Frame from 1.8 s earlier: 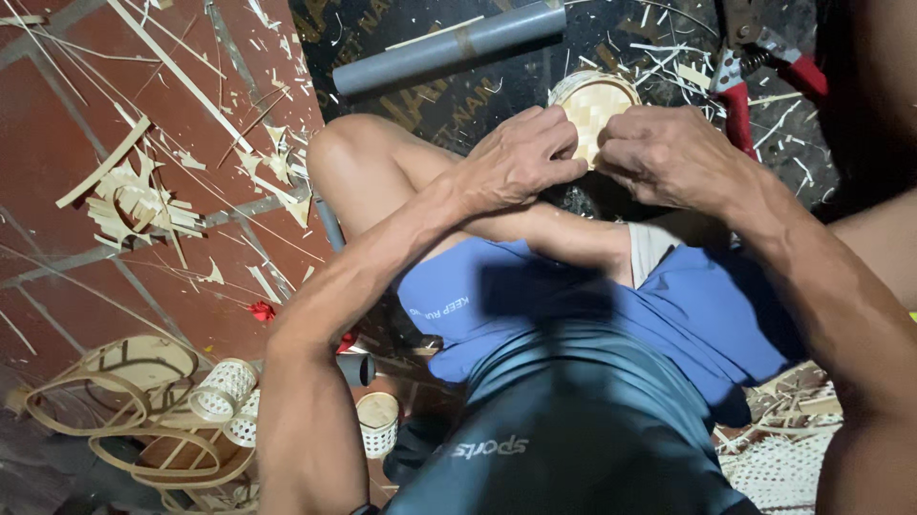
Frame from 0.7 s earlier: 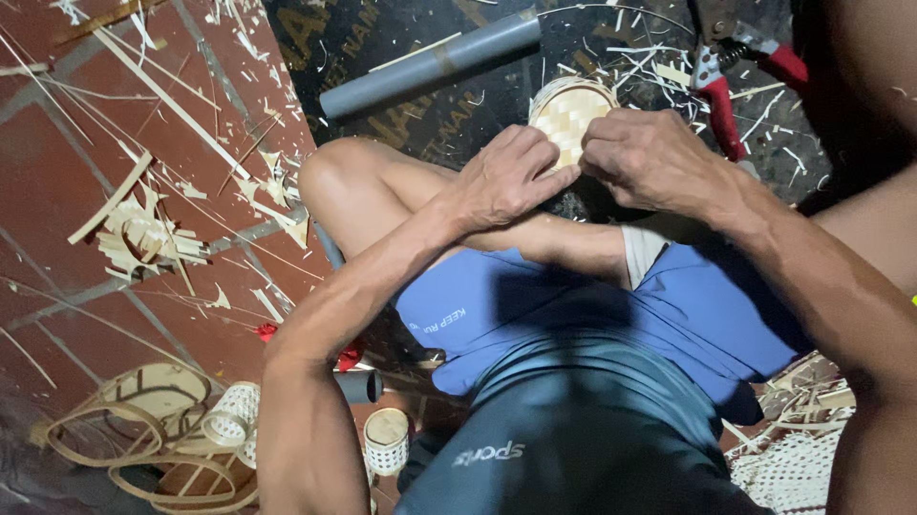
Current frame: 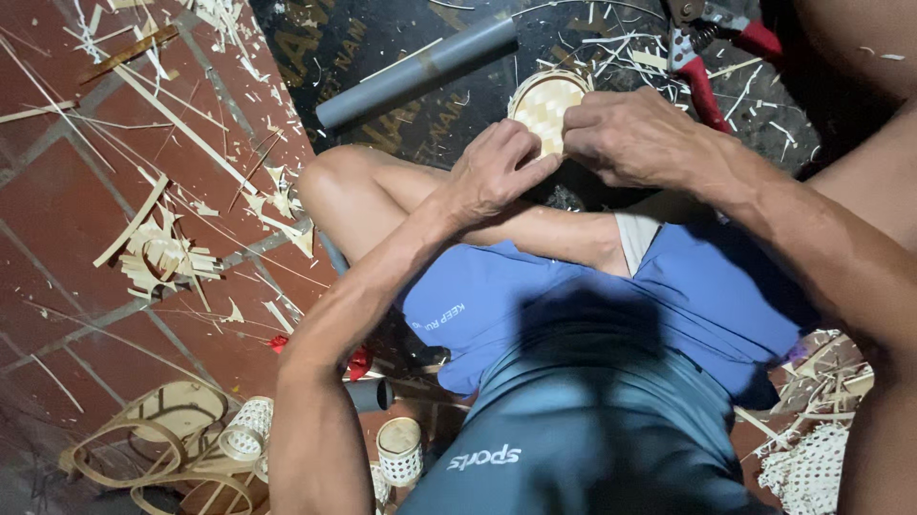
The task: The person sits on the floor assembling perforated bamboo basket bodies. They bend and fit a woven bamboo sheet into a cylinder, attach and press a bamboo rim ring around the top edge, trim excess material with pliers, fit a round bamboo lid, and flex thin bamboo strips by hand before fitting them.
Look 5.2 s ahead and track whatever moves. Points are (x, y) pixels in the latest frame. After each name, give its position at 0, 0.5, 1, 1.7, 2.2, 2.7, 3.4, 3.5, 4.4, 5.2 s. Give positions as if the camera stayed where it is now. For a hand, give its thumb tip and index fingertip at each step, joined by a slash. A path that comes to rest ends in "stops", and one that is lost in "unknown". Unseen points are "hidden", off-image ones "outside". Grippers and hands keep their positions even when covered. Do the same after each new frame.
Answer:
perforated woven bamboo basket: (550, 112) (546, 106) (522, 110) (535, 146) (530, 160) (528, 163) (547, 145) (544, 141) (538, 174) (535, 183)
left hand: (531, 175)/(556, 156) (535, 167)/(560, 148) (550, 154)/(558, 121) (522, 121)/(524, 95) (510, 144)/(523, 121) (514, 143)/(523, 121) (525, 112)/(524, 97) (528, 111)/(527, 96) (527, 160)/(531, 145) (518, 184)/(527, 163)
right hand: (594, 158)/(581, 147) (590, 129)/(581, 108) (575, 133)/(586, 123) (552, 116)/(553, 106) (540, 124)/(538, 115) (547, 131)/(541, 119) (572, 110)/(563, 97) (567, 107)/(562, 97) (555, 150)/(553, 138) (575, 161)/(558, 152)

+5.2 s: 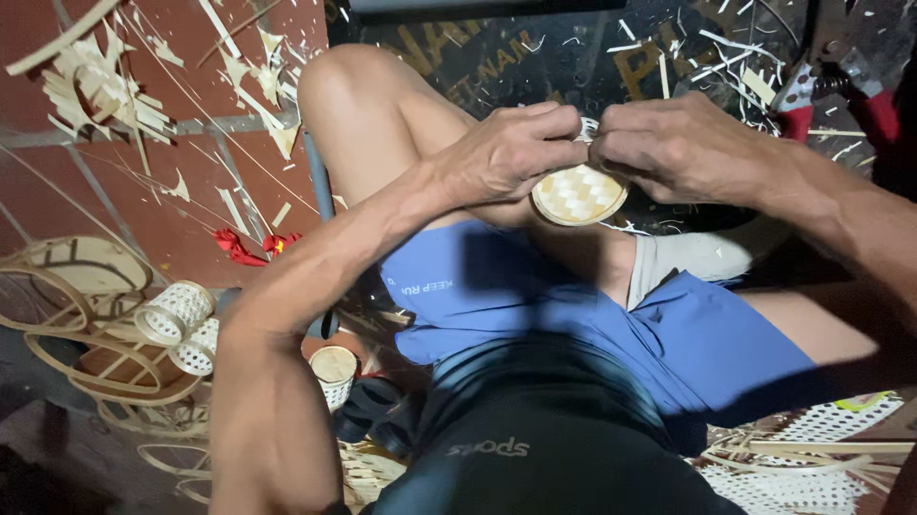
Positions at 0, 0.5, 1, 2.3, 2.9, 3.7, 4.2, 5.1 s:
perforated woven bamboo basket: (579, 180) (587, 183) (584, 185) (577, 180) (592, 180) (600, 182) (601, 182) (658, 390)
left hand: (562, 177)/(583, 159) (562, 163)/(583, 153) (567, 153)/(582, 141) (560, 157)/(581, 114) (583, 139)/(607, 115) (570, 156)/(581, 115) (568, 169)/(574, 113) (586, 300)/(562, 229)
right hand: (629, 171)/(617, 155) (614, 163)/(609, 149) (602, 158)/(618, 144) (614, 127)/(630, 132) (635, 127)/(634, 116) (644, 169)/(651, 140) (635, 173)/(647, 128) (727, 282)/(786, 236)

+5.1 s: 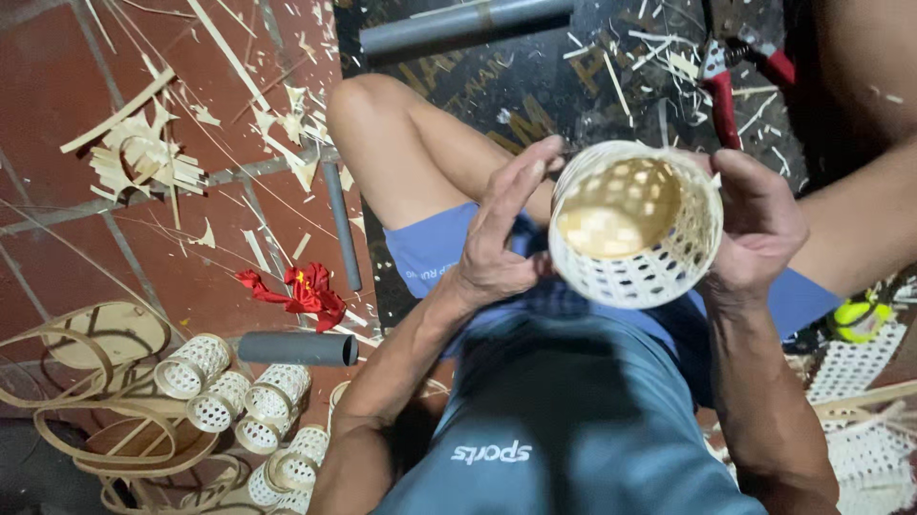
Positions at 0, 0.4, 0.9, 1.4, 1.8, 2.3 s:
perforated woven bamboo basket: (635, 225) (648, 274) (613, 296) (579, 125) stops
grey plastic pipe with tape: (466, 23) (466, 23) (466, 23) (466, 23) (471, 19) (727, 11)
left hand: (578, 248)/(545, 166) (604, 344)/(576, 196) (580, 298)/(560, 205) (538, 153)/(548, 78) (443, 35)/outside (584, 100)/(603, 16)
right hand: (688, 213)/(720, 166) (642, 262)/(647, 209) (608, 272)/(645, 218) (573, 160)/(591, 106) (662, 136)/(672, 116) (888, 44)/outside

